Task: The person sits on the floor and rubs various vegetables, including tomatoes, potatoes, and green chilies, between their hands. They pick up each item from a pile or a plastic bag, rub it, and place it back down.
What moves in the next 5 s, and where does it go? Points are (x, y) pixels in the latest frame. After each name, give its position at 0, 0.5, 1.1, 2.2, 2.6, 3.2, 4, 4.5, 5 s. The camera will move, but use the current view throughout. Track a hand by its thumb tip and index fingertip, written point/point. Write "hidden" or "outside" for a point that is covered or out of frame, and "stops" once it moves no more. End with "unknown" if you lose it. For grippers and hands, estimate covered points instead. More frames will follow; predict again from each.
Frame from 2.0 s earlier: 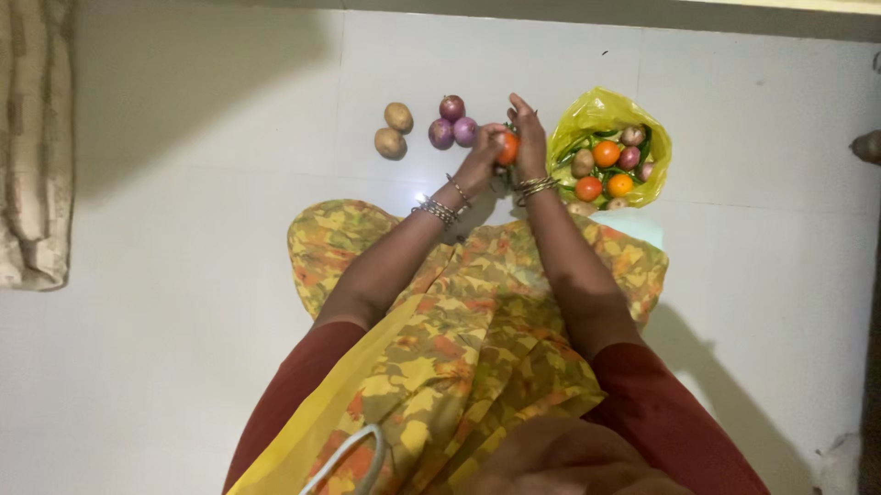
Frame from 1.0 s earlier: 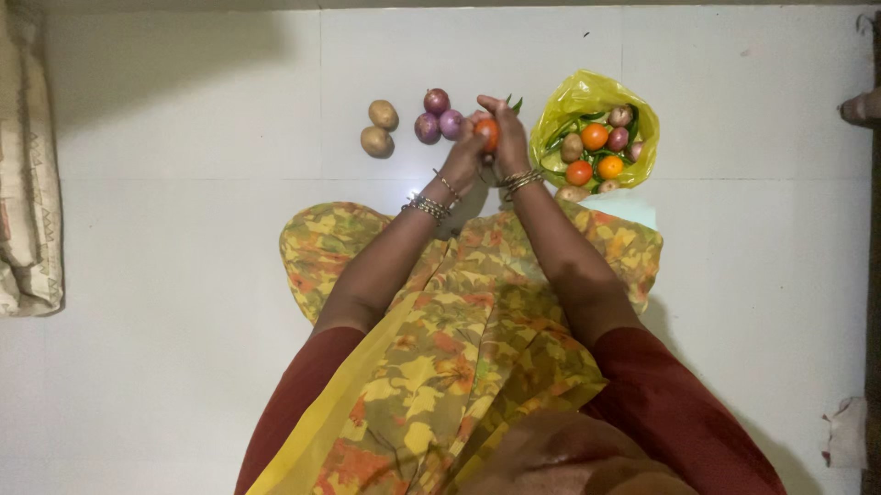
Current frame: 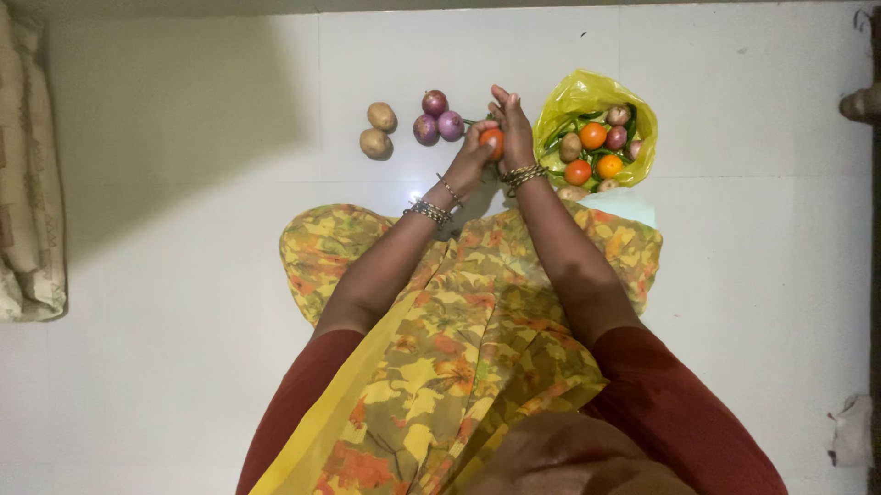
red tomato: (491, 142) (455, 113) (490, 138) (457, 119) (457, 120) (458, 122) (479, 138) (464, 116) (490, 141)
left hand: (496, 135)/(496, 124) (448, 104)/(457, 103) (491, 133)/(486, 124) (451, 104)/(467, 107) (471, 122)/(488, 125) (443, 110)/(459, 119) (481, 128)/(486, 125) (452, 109)/(476, 114) (491, 130)/(495, 125)
right hand: (516, 95)/(496, 88) (456, 141)/(463, 107) (508, 100)/(505, 83) (461, 129)/(463, 101) (480, 117)/(470, 102) (454, 142)/(450, 111) (494, 109)/(475, 107) (461, 132)/(455, 103) (510, 97)/(487, 95)

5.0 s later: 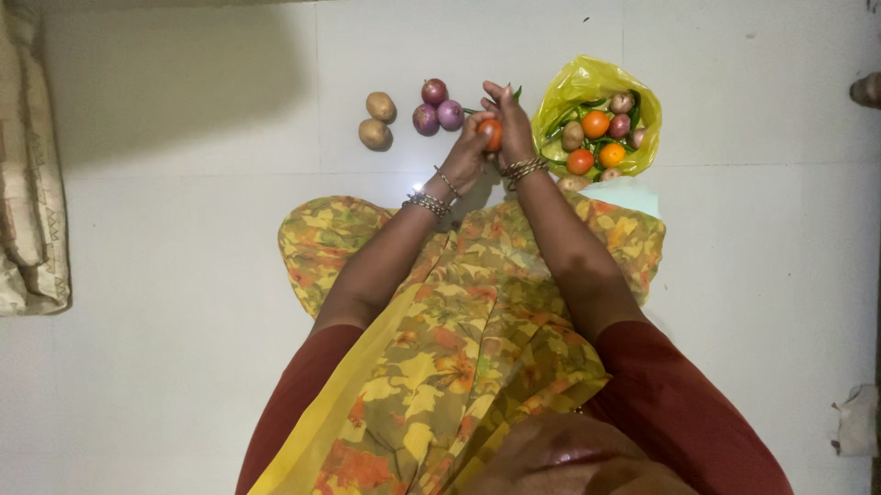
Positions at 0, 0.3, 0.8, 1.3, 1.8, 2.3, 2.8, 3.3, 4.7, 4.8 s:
red tomato: (490, 133) (454, 113) (495, 138) (459, 108) (496, 144) (454, 112) (485, 130) (470, 112) (452, 107) (464, 112)
left hand: (491, 123)/(495, 117) (446, 96)/(458, 98) (493, 132)/(501, 123) (443, 98)/(458, 95) (498, 137)/(503, 132) (447, 102)/(460, 97) (484, 118)/(495, 116) (469, 106)/(479, 105) (444, 99)/(456, 96) (458, 106)/(471, 105)
right hand: (510, 88)/(487, 86) (456, 131)/(465, 97) (517, 88)/(505, 80) (459, 136)/(455, 100) (497, 100)/(485, 95) (458, 128)/(466, 94) (499, 97)/(504, 76) (475, 110)/(473, 100) (455, 134)/(460, 101) (468, 119)/(477, 87)

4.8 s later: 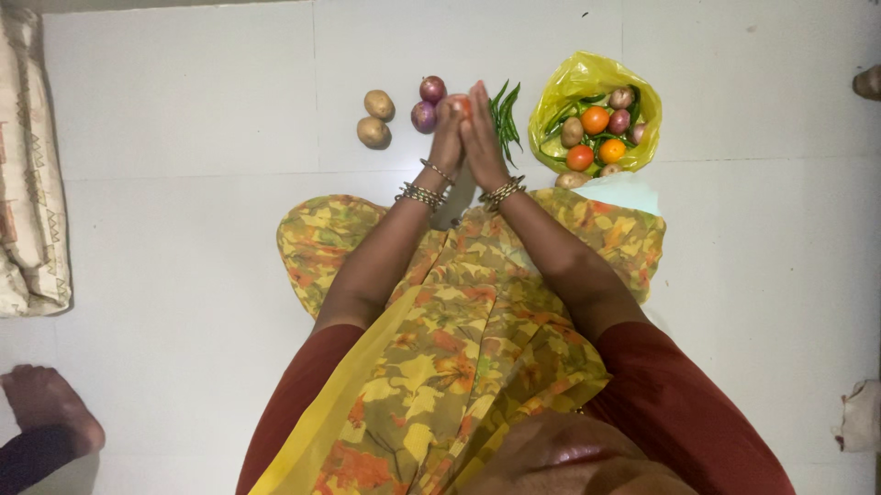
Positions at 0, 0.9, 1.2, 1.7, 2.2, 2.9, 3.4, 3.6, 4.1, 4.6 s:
red tomato: (463, 109) (460, 107) (487, 138) (463, 117) hidden hidden (438, 174) stops
left hand: (456, 102)/(470, 101) (444, 94)/(466, 104) (483, 119)/(494, 123) (457, 99)/(463, 101) (433, 165)/(425, 147) (462, 130)/(442, 94) (457, 118)/(459, 89) (455, 113)/(464, 86) (450, 100)/(448, 73) (451, 104)/(442, 61)
right hand: (467, 115)/(475, 83) (457, 128)/(450, 97) (493, 93)/(478, 89) (464, 136)/(472, 102) (538, 85)/(543, 66) (635, 64)/(642, 57) (580, 122)/(589, 100) (573, 108)/(586, 94) (586, 99)/(586, 98) (587, 102)/(588, 102)

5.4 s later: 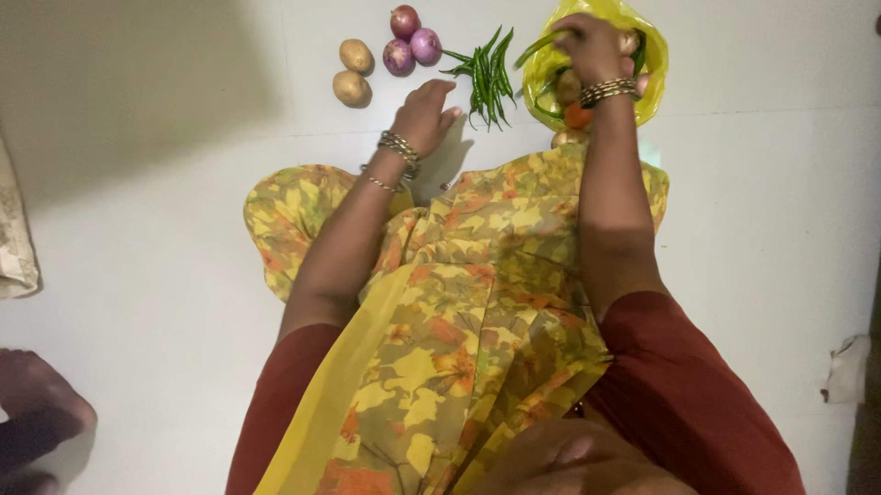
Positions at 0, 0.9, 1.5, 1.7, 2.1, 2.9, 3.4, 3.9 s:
light green curved chili: (540, 45) (476, 78) (475, 69) (475, 67) (473, 66) (467, 59) (468, 58) (466, 48)
left hand: (455, 112)/(450, 89) (470, 96)/(467, 99) (470, 93)/(465, 95) (469, 92)/(465, 94) (470, 91)/(465, 91) (470, 83)/(465, 94) (470, 80)/(467, 94) (467, 73)/(471, 78)
right hand: (557, 42)/(555, 31) (604, 66)/(618, 44) (580, 65)/(595, 48) (582, 57)/(582, 50) (577, 74)/(587, 62) (580, 66)/(589, 58) (578, 65)/(595, 56) (616, 42)/(624, 39)

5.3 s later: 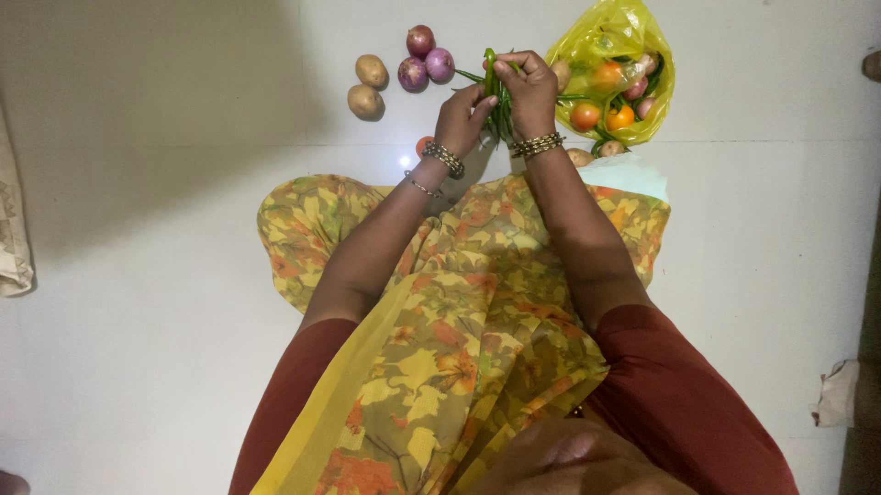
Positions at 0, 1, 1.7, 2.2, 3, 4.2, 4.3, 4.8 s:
light green curved chili: (490, 73) (486, 62) (481, 69) (504, 91) (509, 117) (491, 109) stops
dark green chili: (502, 99) (500, 65) (493, 83) (491, 86) (501, 94) hidden hidden hidden
brown potato: (557, 74) (557, 74) (557, 74) (557, 74) (557, 74) (557, 74) (550, 72) (515, 60)
left hand: (494, 100)/(491, 92) (478, 94)/(479, 93) (481, 93)/(481, 99) (498, 120)/(492, 126) (496, 144)/(491, 145) (460, 137)/(454, 124) (446, 143)/(446, 128) (445, 140)/(444, 136)
right hand: (499, 65)/(498, 59) (478, 76)/(469, 76) (505, 53)/(489, 65) (518, 53)/(504, 70) (524, 51)/(511, 63) (499, 87)/(515, 70) (523, 84)/(527, 68) (539, 91)/(546, 74)

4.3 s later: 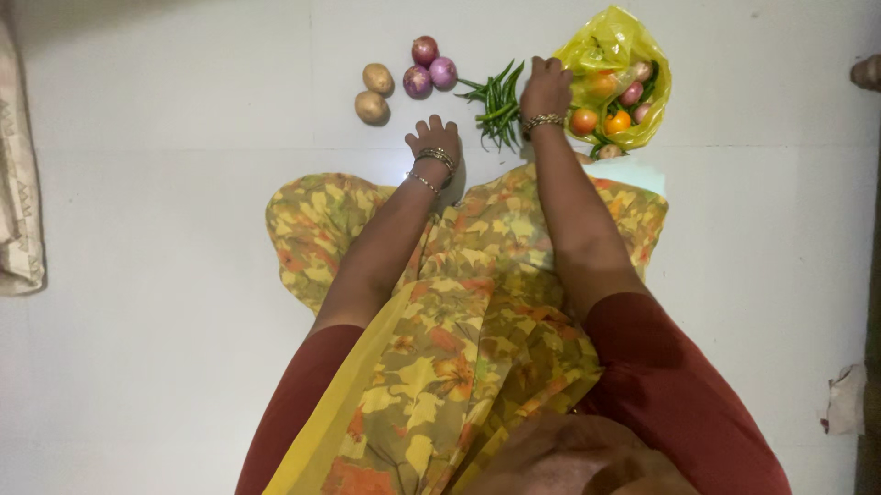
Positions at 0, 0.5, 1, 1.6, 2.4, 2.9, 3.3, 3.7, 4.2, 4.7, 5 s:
brown potato: (549, 80) (531, 75) (510, 70) hidden hidden (477, 102) (500, 122) (501, 114) (488, 109) (476, 105) (462, 99)
left hand: (451, 145)/(450, 129) (449, 141)/(449, 137) (480, 92)/(478, 79) (456, 84)/(480, 77) (479, 96)/(498, 83) (467, 96)/(482, 82) (502, 119)/(513, 105) (501, 114)/(507, 97) (461, 89)/(484, 80) (480, 111)/(479, 87) (462, 97)/(449, 84)
right hand: (530, 85)/(533, 68) (546, 92)/(553, 74) (505, 76)/(512, 47) (468, 93)/(472, 61) (493, 84)/(495, 52) (480, 99)/(482, 79) (506, 86)/(501, 70) (517, 73)/(509, 58) (472, 97)/(471, 62) (488, 87)/(476, 81) (473, 96)/(466, 83)

